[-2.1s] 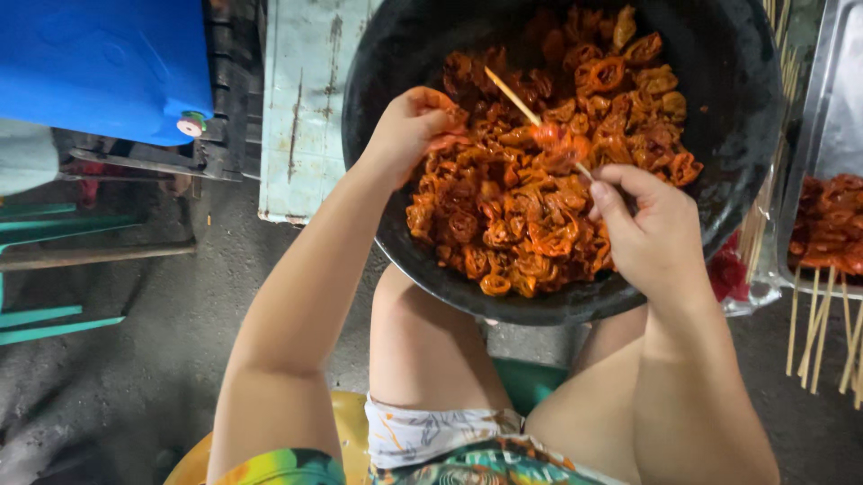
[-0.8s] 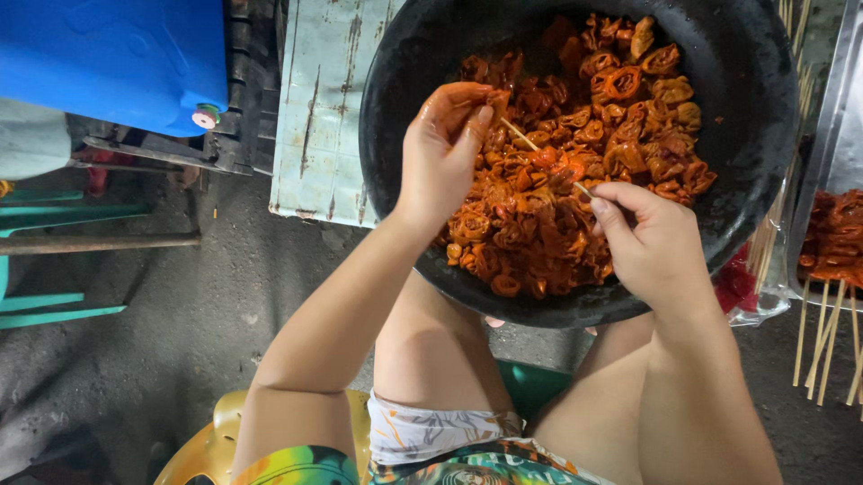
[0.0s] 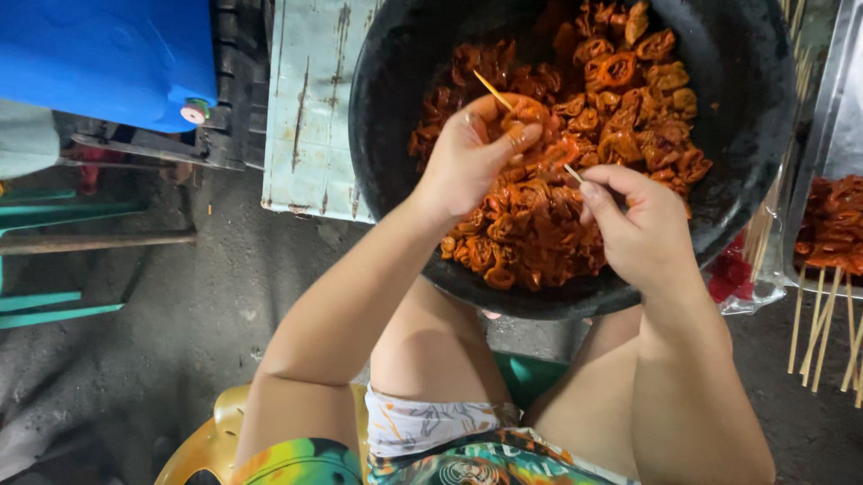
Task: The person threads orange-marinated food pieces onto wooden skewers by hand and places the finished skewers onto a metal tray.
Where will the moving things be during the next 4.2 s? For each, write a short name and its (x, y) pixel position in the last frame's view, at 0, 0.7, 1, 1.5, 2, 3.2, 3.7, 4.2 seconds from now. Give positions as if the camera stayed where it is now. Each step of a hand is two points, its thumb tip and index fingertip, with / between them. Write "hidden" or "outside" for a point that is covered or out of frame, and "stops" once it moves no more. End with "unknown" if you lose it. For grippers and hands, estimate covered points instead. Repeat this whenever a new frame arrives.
wooden skewer: (539, 139) (581, 112) (572, 123) (548, 144) (546, 146) (541, 144) (579, 118) (583, 113)
orange marinated food piece: (526, 121) (568, 95) (559, 106) (534, 129) (531, 131) (533, 134) (571, 106) (574, 100)
orange marinated food piece: hidden (480, 98) (471, 106) (470, 87) (477, 91) (501, 108) (555, 82) (559, 79)
left hand: (534, 126)/(541, 111) (488, 113)/(483, 104) (461, 86)/(466, 87) (455, 87)/(453, 76) (461, 92)/(457, 79) (491, 112)/(497, 91) (474, 113)/(478, 92) (468, 107)/(472, 97)
right hand: (586, 189)/(579, 185) (620, 174)/(613, 169) (615, 177)/(610, 171) (599, 190)/(595, 183) (597, 190)/(592, 184) (589, 191)/(585, 183) (620, 176)/(613, 169) (624, 172)/(618, 167)

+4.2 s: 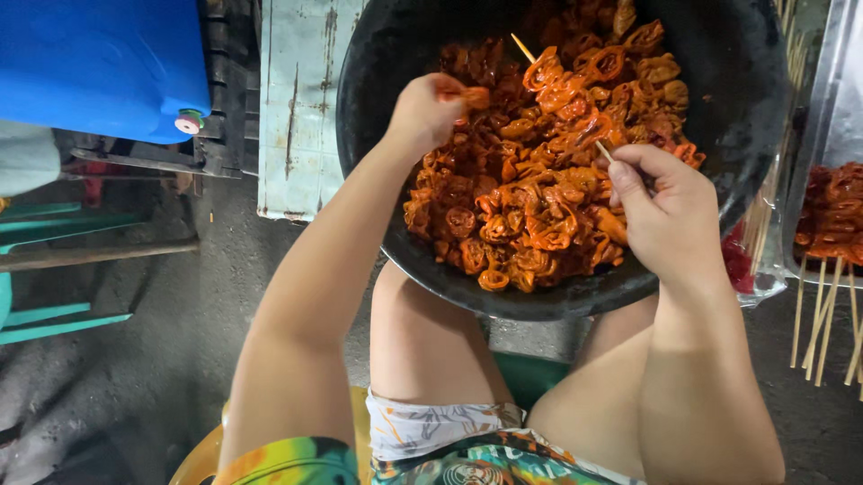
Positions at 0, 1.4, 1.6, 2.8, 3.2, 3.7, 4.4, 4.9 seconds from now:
wooden skewer: (570, 108) (604, 90) (593, 98) (607, 77) (625, 76) (617, 74) (606, 67) (600, 76)
orange marinated food piece: (545, 73) (587, 54) (576, 60) (595, 32) (615, 33) (610, 31) (597, 22) (590, 35)
left hand: (456, 103)/(460, 94) (489, 197)/(487, 187) (513, 198)/(507, 178) (503, 213)/(508, 199) (462, 114)/(470, 110) (481, 92)/(479, 81) (476, 106)/(469, 82) (470, 95)/(469, 84)
right hand: (614, 167)/(607, 162) (640, 155)/(630, 149) (632, 166)/(619, 160) (627, 171)/(612, 161) (642, 162)/(630, 156) (637, 158)/(626, 147) (624, 150)/(615, 144) (624, 154)/(617, 144)

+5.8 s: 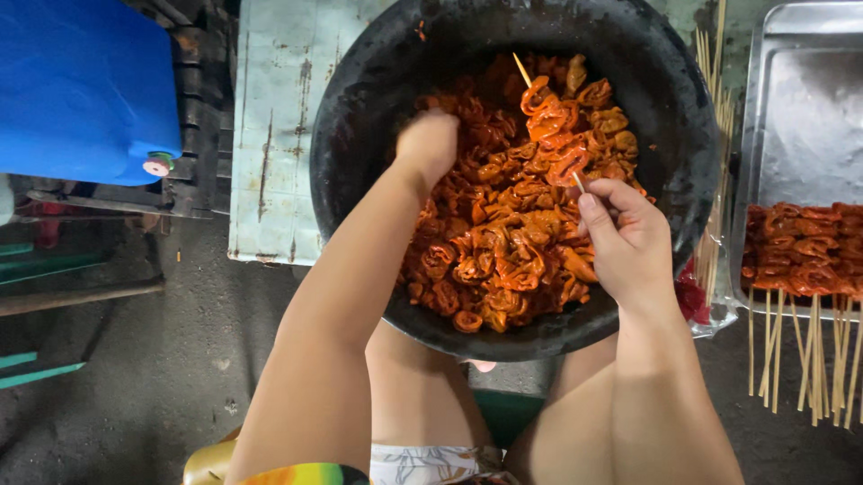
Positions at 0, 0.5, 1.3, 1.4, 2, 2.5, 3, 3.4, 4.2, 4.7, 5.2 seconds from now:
wooden skewer: (554, 132) (531, 157) (501, 183) (501, 186) (510, 176) (525, 171) (521, 172) (521, 174) (513, 176) (510, 183) (511, 174)
orange marinated food piece: (539, 98) (509, 130) (483, 169) (483, 173) hidden hidden hidden hidden hidden hidden hidden
orange marinated food piece: hidden (435, 133) (434, 142) (437, 144) (484, 155) (499, 146) (496, 147) (496, 149) (490, 154) (485, 163) hidden
orange marinated food piece: hidden hidden hidden hidden hidden hidden (433, 123) (434, 130) (442, 132) (447, 135) (458, 131)
left hand: (443, 136)/(451, 133) (429, 141)/(440, 126) (419, 133)/(429, 120) (423, 132)/(431, 121) (432, 120)/(430, 105) (426, 158)/(429, 153) (427, 132)/(429, 111) (429, 128)/(429, 117) (426, 129)/(431, 113) (440, 132)/(441, 118) (443, 131)/(442, 120)
right hand: (584, 202)/(579, 193) (571, 212)/(567, 206) (556, 226)/(555, 219) (555, 227)/(554, 220) (562, 221)/(561, 212) (568, 217)/(566, 211) (566, 216)/(564, 211) (564, 216)/(562, 211) (564, 221)/(560, 215) (562, 224)/(559, 218) (560, 217)/(559, 209)

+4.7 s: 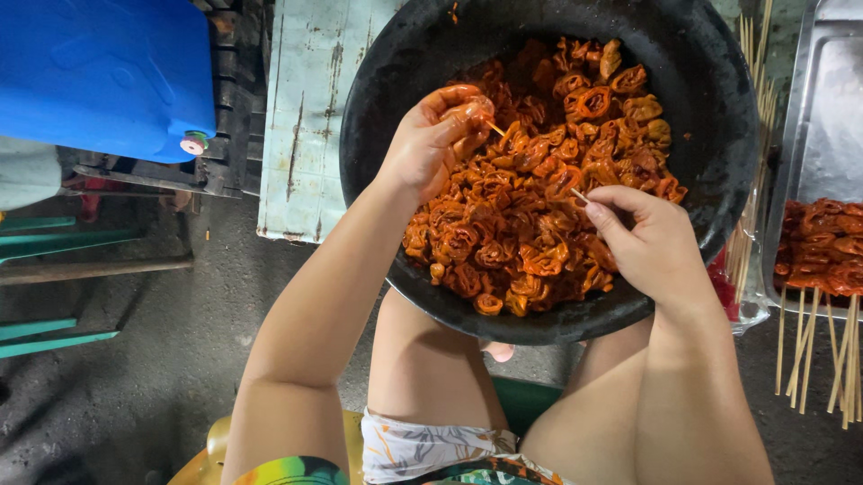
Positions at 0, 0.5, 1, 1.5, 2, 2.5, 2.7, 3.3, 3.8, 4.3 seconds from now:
wooden skewer: (541, 164) (542, 154) (536, 156) (540, 154) (537, 149) (552, 126) (562, 124) (582, 177) (571, 246) outside
orange marinated food piece: (479, 113) (490, 109) (487, 110) (500, 109) (510, 111) (515, 78) (530, 74) (552, 129) (549, 195) outside
left hand: (473, 110)/(473, 96) (476, 108)/(475, 96) (472, 98)/(474, 95) (487, 102)/(494, 91) (513, 114)/(518, 96) (436, 215)/(434, 190) (440, 231)/(437, 215) (473, 228)/(466, 225) (513, 258)/(487, 209) (499, 257)/(482, 215)
right hand: (593, 208)/(590, 202) (591, 200)/(591, 193) (583, 203)/(585, 193) (584, 205)/(582, 197) (577, 204)/(576, 194) (595, 191)/(587, 190) (600, 190)/(592, 189) (619, 252)/(624, 245) (609, 323)/(607, 314) outside

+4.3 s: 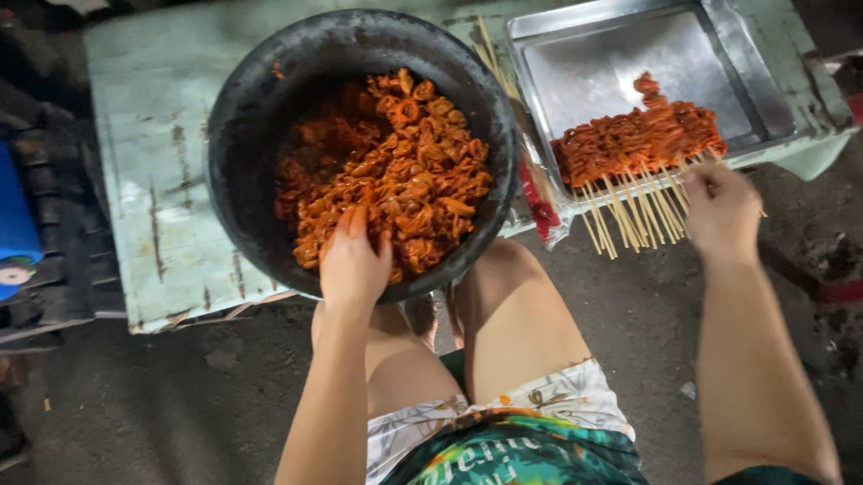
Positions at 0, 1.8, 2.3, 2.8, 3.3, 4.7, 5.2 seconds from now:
wooden skewer: hidden hidden (463, 94) (401, 145) (384, 169) (376, 131) (382, 129)
orange marinated food piece: hidden hidden hidden (320, 145) (309, 147) (374, 128) (378, 127)
left hand: (386, 232)/(359, 206) (382, 214)/(354, 192) (331, 158)/(318, 155) (318, 147)/(322, 137) (303, 146)/(299, 138) (311, 172)/(308, 164) (301, 140)/(304, 129)

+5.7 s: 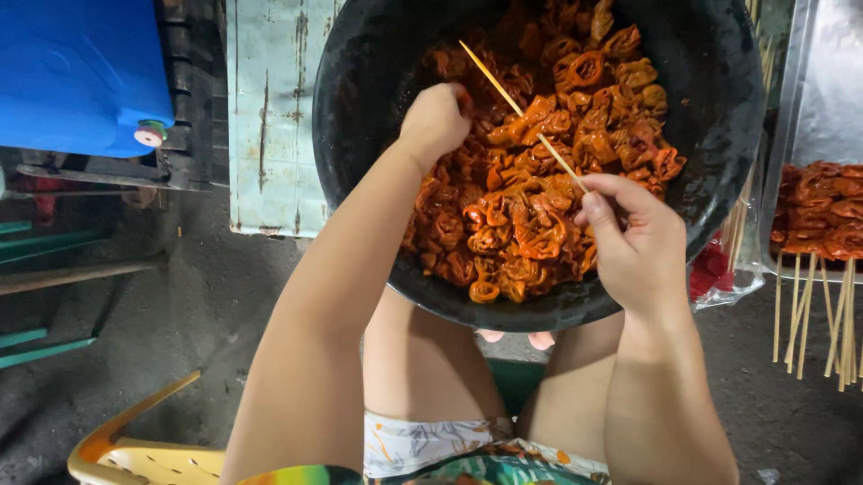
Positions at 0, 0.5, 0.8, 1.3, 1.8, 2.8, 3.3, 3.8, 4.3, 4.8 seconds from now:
wooden skewer: (534, 127) (541, 129) (537, 136) (531, 154) (517, 161) (518, 152) (541, 125) (544, 125) (517, 156) (525, 145)
orange marinated food piece: (531, 123) (538, 123) (533, 130) (526, 149) (512, 156) (510, 144) (537, 120) (540, 122) (511, 152) (519, 137)
orange marinated food piece: (461, 98) (450, 103) (446, 106) (437, 99) (446, 110) (473, 110) (522, 103) (524, 105) (496, 141) (505, 125)
orange marinated food piece: hidden hidden hidden hidden hidden hidden hidden (434, 79) (433, 98) (485, 108)
left hand: (457, 115)/(464, 101) (444, 104)/(454, 74) (427, 118)/(450, 79) (423, 88)/(429, 77) (445, 104)/(455, 85) (466, 97)/(479, 87) (418, 103)/(415, 93) (437, 88)/(431, 76) (423, 94)/(428, 77) (456, 103)/(468, 86)
right hand: (590, 197)/(585, 182) (595, 197)/(591, 181) (593, 200)/(588, 183) (591, 205)/(584, 191) (578, 210)/(571, 197) (568, 207)/(561, 194) (594, 193)/(589, 179) (599, 196)/(595, 181) (579, 206)/(573, 193) (581, 202)/(574, 189)

